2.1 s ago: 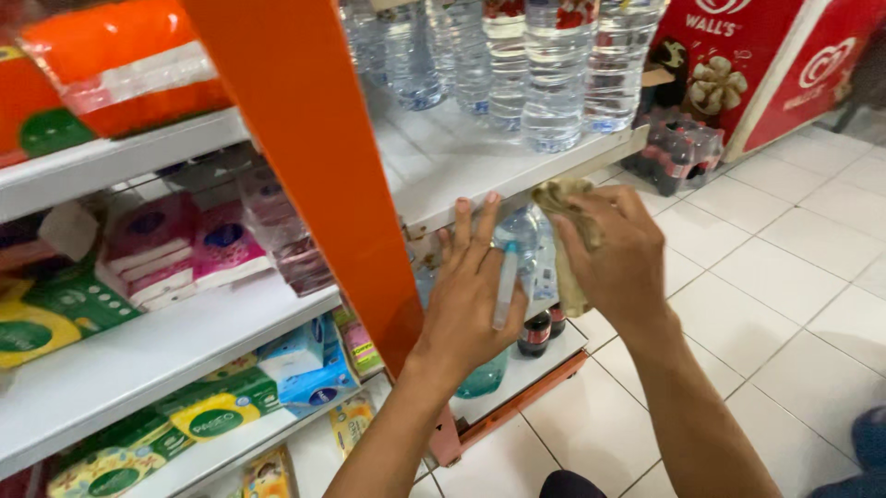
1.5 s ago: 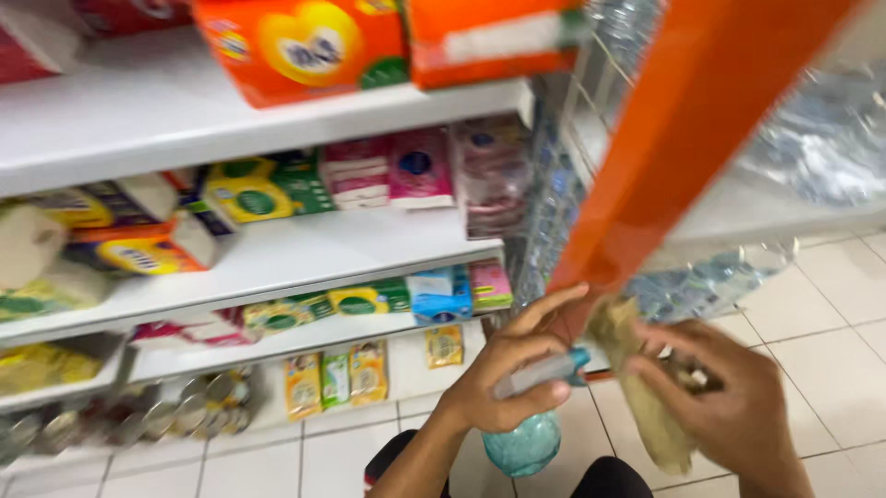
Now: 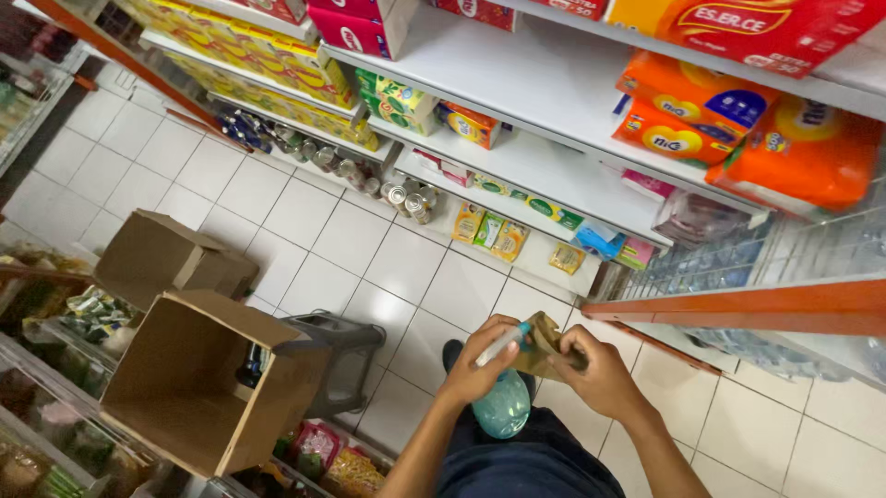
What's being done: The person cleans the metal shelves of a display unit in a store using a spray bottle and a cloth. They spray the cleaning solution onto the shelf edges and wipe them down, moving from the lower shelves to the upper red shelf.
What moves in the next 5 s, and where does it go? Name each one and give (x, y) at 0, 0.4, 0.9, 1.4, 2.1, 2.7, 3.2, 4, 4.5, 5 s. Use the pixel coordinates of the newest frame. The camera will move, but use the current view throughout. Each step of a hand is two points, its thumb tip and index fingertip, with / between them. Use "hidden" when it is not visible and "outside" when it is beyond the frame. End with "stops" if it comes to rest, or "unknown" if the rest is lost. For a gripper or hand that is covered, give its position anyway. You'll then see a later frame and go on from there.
teal spray bottle: (501, 391) (427, 351) (448, 254) (476, 223) (491, 225) (480, 207) (472, 206) (464, 211) (434, 218) (399, 209)
khaki cleaning cloth: (544, 347) (479, 321) (504, 256) (561, 205) (555, 200) (515, 171) (552, 171) (498, 168) (475, 173) (431, 161)
left hand: (518, 345)/(524, 342) (439, 309)/(457, 315) (466, 216)/(473, 220) (504, 182)/(500, 178) (525, 191)/(524, 191) (486, 205)/(483, 199) (480, 202)/(477, 192) (475, 204)/(474, 195) (445, 200)/(443, 190) (412, 187)/(408, 179)
right hand: (549, 362)/(566, 352) (482, 320)/(491, 300) (502, 245)/(508, 239) (563, 197)/(573, 192) (559, 191)/(568, 185) (512, 179)/(508, 169) (546, 177)/(544, 160) (498, 182)/(494, 170) (469, 187)/(469, 174) (431, 170)/(423, 160)

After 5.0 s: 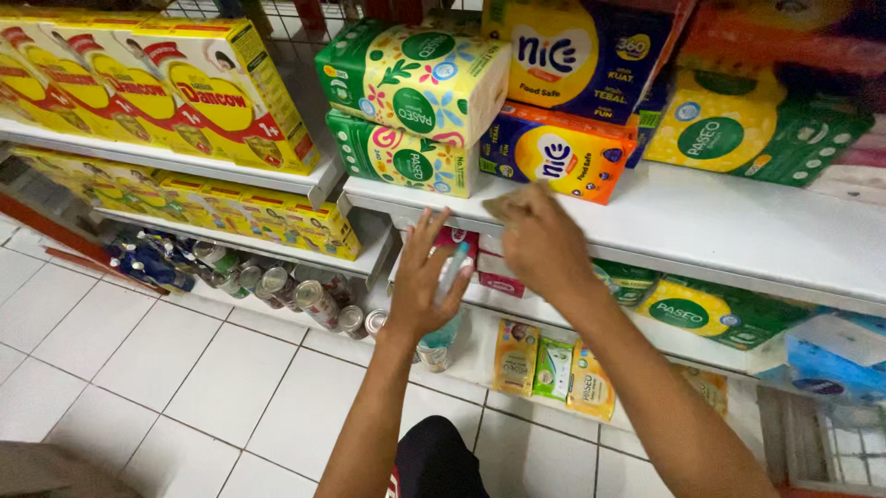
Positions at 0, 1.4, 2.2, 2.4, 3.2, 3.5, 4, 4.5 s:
teal spray bottle: (443, 318) (468, 315) (633, 328) (642, 333) (681, 349) (719, 364) stops
khaki cleaning cloth: (509, 206) (513, 195) (696, 215) (781, 215) (883, 202) (791, 220) outside outside
left hand: (468, 268)/(458, 251) (486, 263)/(474, 254) (666, 283)/(655, 259) (673, 283)/(662, 266) (730, 306)/(717, 280) (782, 319)/(768, 288) (778, 325)/(770, 296) (780, 327)/(768, 301)
right hand: (510, 225)/(490, 208) (510, 226)/(506, 198) (682, 257)/(695, 214) (786, 248)/(785, 217) (878, 232)/(848, 208) (788, 255)/(778, 234) outside outside

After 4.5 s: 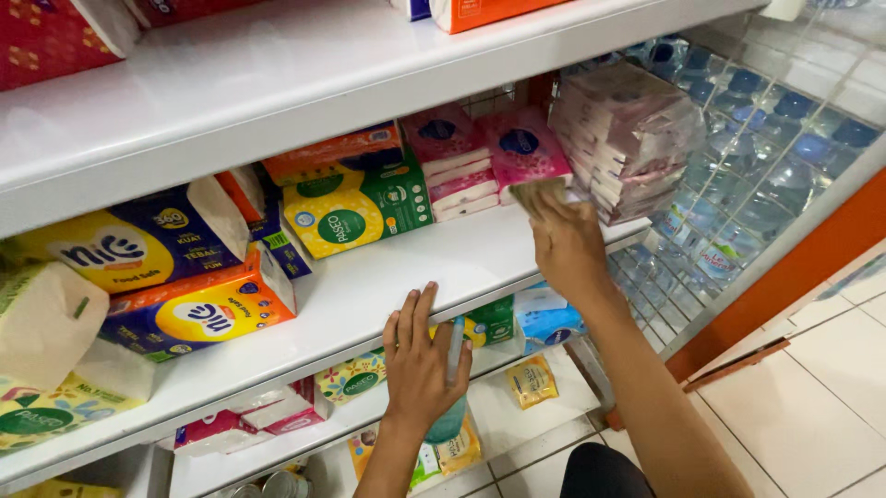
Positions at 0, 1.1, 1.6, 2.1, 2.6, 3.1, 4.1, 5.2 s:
teal spray bottle: (448, 398) (489, 380) (490, 375) (503, 366) (519, 367) (525, 364) (425, 416) (298, 486)
khaki cleaning cloth: (540, 198) (565, 209) (584, 230) (571, 244) (621, 216) (639, 228) (456, 299) (307, 356)
left hand: (464, 346)/(449, 330) (514, 327)/(499, 309) (514, 322)/(501, 302) (520, 315)/(505, 296) (537, 316)/(524, 299) (546, 315)/(533, 299) (434, 370)/(422, 355) (300, 441)/(283, 426)
right hand: (530, 226)/(525, 209) (557, 231)/(557, 211) (574, 262)/(586, 228) (573, 269)/(575, 249) (604, 249)/(606, 216) (628, 253)/(634, 226) (450, 339)/(441, 302) (311, 399)/(268, 365)

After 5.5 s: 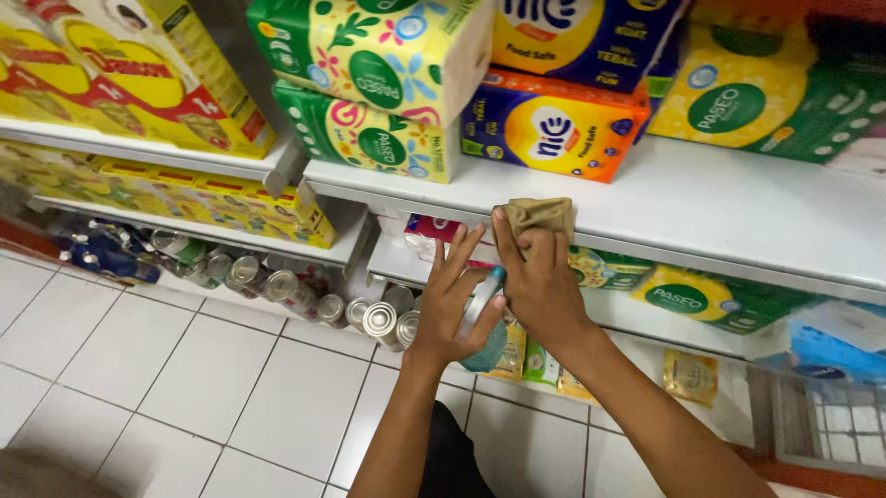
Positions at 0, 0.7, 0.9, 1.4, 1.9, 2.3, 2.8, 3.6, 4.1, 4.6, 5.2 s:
teal spray bottle: (483, 336) (366, 322) (330, 322) (316, 315) (378, 314) (467, 334) (656, 382) (855, 442) (723, 453) outside hidden
khaki cleaning cloth: (540, 220) (373, 186) (338, 176) (309, 170) (380, 179) (476, 212) (704, 253) outside (817, 350) (490, 406) outside
left hand: (500, 299)/(492, 277) (363, 281)/(357, 266) (327, 280)/(318, 263) (290, 264)/(287, 251) (371, 258)/(366, 241) (474, 283)/(468, 264) (694, 341)/(685, 315) outside (735, 405)/(728, 381) (407, 462)/(449, 424) unknown
right hand: (517, 268)/(497, 213) (364, 241)/(334, 190) (324, 227)/(294, 180) (291, 207)/(268, 157) (392, 240)/(358, 177) (488, 265)/(448, 211) (698, 308)/(673, 255) outside (785, 357)/(840, 297) (491, 400)/(487, 373) (221, 493)/(218, 478)

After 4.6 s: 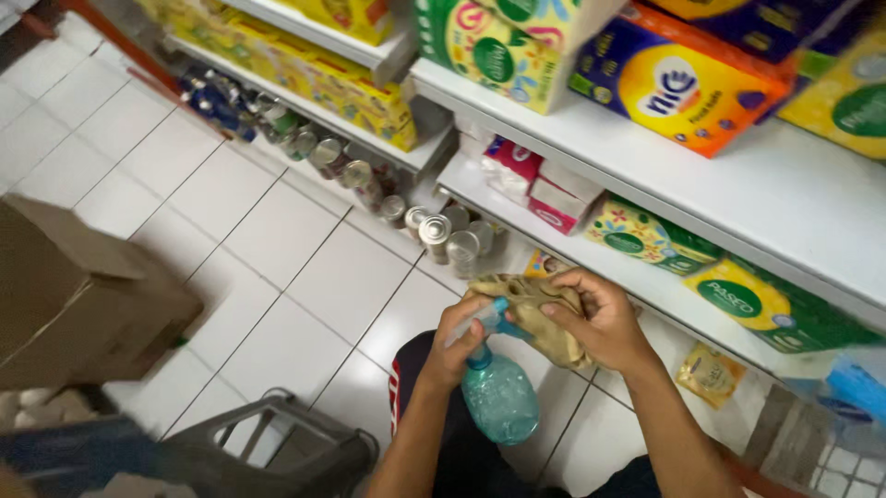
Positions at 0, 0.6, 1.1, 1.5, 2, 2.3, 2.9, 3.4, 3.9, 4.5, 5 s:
teal spray bottle: (497, 385) (73, 454) hidden hidden outside outside outside outside outside outside outside
khaki cleaning cloth: (543, 315) (379, 312) (8, 290) outside outside outside outside outside outside outside outside
left hand: (477, 323)/(510, 314) (24, 275)/(203, 265) unknown
right hand: (545, 311)/(549, 291) (402, 266)/(394, 262) (57, 173)/(52, 153) (92, 20)/(114, 48) outside outside outside outside outside outside outside

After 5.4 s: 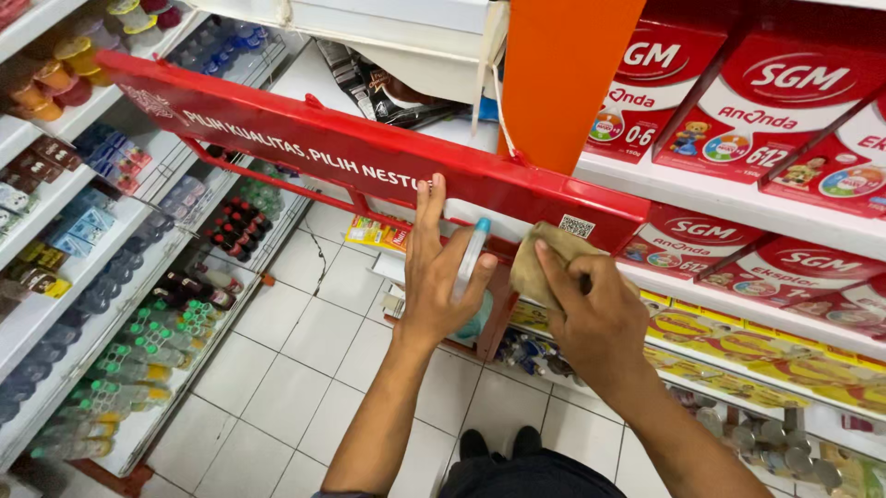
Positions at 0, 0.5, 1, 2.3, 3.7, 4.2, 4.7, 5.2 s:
teal spray bottle: (469, 290) (443, 279) (367, 251) (345, 248) (382, 278) (383, 281) (314, 255) (269, 239)
khaki cleaning cloth: (545, 263) (522, 320) (482, 248) (436, 232) (481, 314) (469, 265) (377, 255) (368, 206)
left hand: (496, 252)/(482, 230) (468, 255)/(458, 229) (397, 248)/(405, 220) (369, 236)/(373, 224) (406, 273)/(420, 247) (406, 273)/(420, 251) (332, 245)/(341, 224) (290, 219)/(295, 204)
right hand: (560, 295)/(539, 247) (534, 334)/(524, 279) (479, 274)/(455, 225) (427, 251)/(412, 212) (489, 320)/(492, 297) (454, 270)/(464, 246) (402, 259)/(382, 244) (362, 221)/(333, 192)

